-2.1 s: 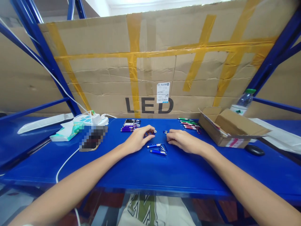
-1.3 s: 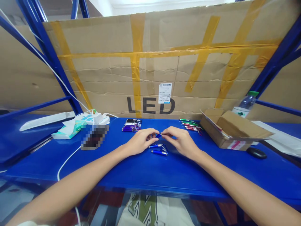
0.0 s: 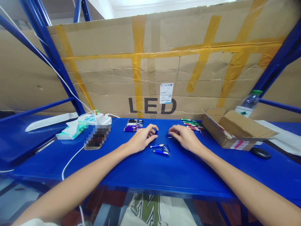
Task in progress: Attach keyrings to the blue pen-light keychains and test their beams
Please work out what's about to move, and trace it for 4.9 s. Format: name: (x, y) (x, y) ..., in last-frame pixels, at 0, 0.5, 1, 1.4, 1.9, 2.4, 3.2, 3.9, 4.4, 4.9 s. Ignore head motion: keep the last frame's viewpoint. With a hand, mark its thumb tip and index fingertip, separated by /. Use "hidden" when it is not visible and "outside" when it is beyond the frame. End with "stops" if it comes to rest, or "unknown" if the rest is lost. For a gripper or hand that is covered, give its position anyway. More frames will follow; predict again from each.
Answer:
blue pen-light keychain: (153, 131) (157, 133) (158, 135) (157, 135) (156, 131) (156, 133) (157, 136) (157, 135) (158, 141) (155, 140)
blue pen-light keychain: (160, 153) (160, 153) (160, 153) (160, 153) (160, 153) (160, 153) (160, 153) (160, 153) (160, 153) (159, 146)
small keyring clip: (168, 136) hidden hidden hidden (170, 136) (164, 134) (162, 136) (162, 136) (163, 141) hidden
left hand: (158, 136)/(159, 130) (160, 135)/(162, 133) (162, 131)/(159, 141) (161, 137)/(161, 137) (159, 132)/(160, 130) (160, 135)/(160, 133) (162, 139)/(159, 137) (161, 137)/(159, 135) (158, 140)/(157, 140) (160, 148)/(160, 141)
right hand: (170, 132)/(169, 134) (165, 133)/(165, 135) (166, 136)/(163, 137) (161, 137)/(165, 139) (168, 133)/(168, 132) (165, 136)/(168, 136) (162, 139)/(164, 137) (162, 138)/(164, 138) (166, 138)/(167, 140) (167, 140)/(167, 141)

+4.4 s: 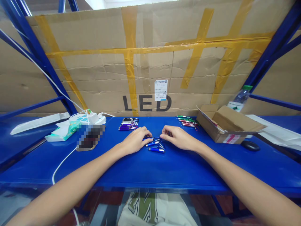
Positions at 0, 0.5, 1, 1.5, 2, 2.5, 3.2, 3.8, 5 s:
blue pen-light keychain: (153, 139) (150, 138) (153, 137) (148, 139) (153, 134) (159, 128) (158, 134) (158, 133) (157, 136)
blue pen-light keychain: (156, 149) (154, 144) (155, 143) (154, 144) (153, 146) (158, 141) stops
left hand: (153, 138)/(152, 137) (155, 145)/(155, 138) (154, 143)/(151, 142) (152, 146)/(148, 139) (155, 136)/(155, 132) (145, 118)/(149, 122) (135, 112)/(148, 120) (133, 111)/(148, 119) (133, 111)/(149, 120)
right hand: (161, 135)/(163, 137) (162, 137)/(162, 139) (159, 143)/(163, 143) (154, 147)/(152, 144) (157, 144)/(157, 146) (161, 133)/(157, 130) (159, 137)/(156, 136) (160, 136)/(153, 133) (158, 140)/(155, 139)

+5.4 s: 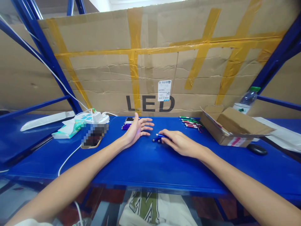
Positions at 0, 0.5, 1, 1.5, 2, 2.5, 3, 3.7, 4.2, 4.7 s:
blue pen-light keychain: (161, 136) (161, 136) (161, 137) (161, 137) (166, 137) (178, 134) (192, 130) stops
blue pen-light keychain: (157, 139) (157, 139) (157, 139) (157, 139) (157, 139) (157, 139) (158, 137) (164, 131) (162, 132) (161, 136)
left hand: (138, 111)/(153, 120) (138, 111)/(153, 120) (138, 111)/(153, 121) (138, 111)/(153, 120) (141, 112)/(153, 122) (144, 114)/(154, 123) (144, 113)/(153, 122) (143, 113)/(152, 122) (142, 112)/(152, 121) (139, 112)/(152, 121)
right hand: (162, 139)/(158, 138) (162, 139)/(158, 138) (161, 140)/(159, 140) (162, 140)/(159, 139) (165, 138)/(165, 140) (195, 127)/(191, 126) (164, 141)/(163, 139) (164, 134)/(161, 132) (163, 134)/(161, 138) (162, 139)/(159, 140)

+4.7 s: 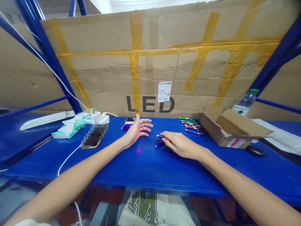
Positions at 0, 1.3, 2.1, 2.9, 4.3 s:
blue pen-light keychain: (161, 136) (161, 138) (161, 136) (161, 137) (190, 135)
blue pen-light keychain: (159, 145) (159, 145) (159, 145) (159, 145) (162, 137)

